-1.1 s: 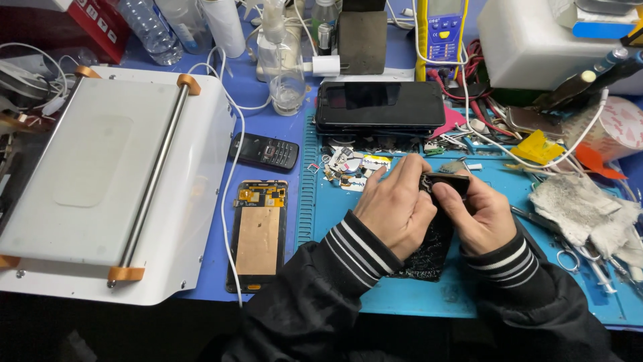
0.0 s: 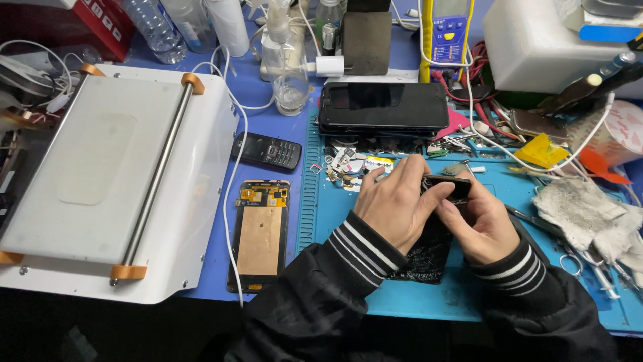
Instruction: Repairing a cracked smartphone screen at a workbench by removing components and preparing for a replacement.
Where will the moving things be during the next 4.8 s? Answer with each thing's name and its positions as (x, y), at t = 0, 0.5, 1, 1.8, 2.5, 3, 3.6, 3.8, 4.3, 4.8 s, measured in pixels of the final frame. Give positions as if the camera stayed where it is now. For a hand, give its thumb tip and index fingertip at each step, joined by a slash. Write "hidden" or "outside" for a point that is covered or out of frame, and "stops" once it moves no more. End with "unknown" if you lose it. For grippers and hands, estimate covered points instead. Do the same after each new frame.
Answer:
left hand: (448, 186)/(427, 175) (433, 190)/(435, 177) (437, 184)/(429, 176) (442, 178)/(426, 175) (454, 182)/(414, 185) (426, 188)/(416, 185) (429, 180)/(418, 178) (423, 187)/(419, 183) (438, 180)/(422, 174) (442, 184)/(421, 170)
right hand: (438, 203)/(436, 207) (443, 190)/(438, 205) (433, 201)/(434, 204) (439, 197)/(440, 202) (444, 197)/(439, 203) (448, 192)/(440, 200) (439, 194)/(437, 200) (444, 188)/(442, 202) (433, 201)/(435, 199) (439, 198)/(437, 200)

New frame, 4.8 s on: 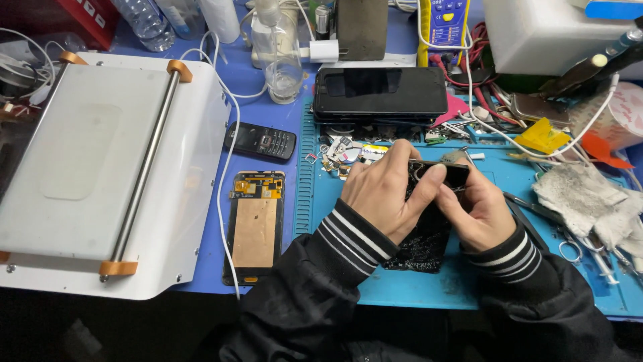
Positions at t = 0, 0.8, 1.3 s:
left hand: (437, 175)/(416, 161) (442, 177)/(425, 171) (429, 181)/(431, 163)
right hand: (434, 189)/(432, 191) (437, 203)/(430, 179) (436, 201)/(432, 181)

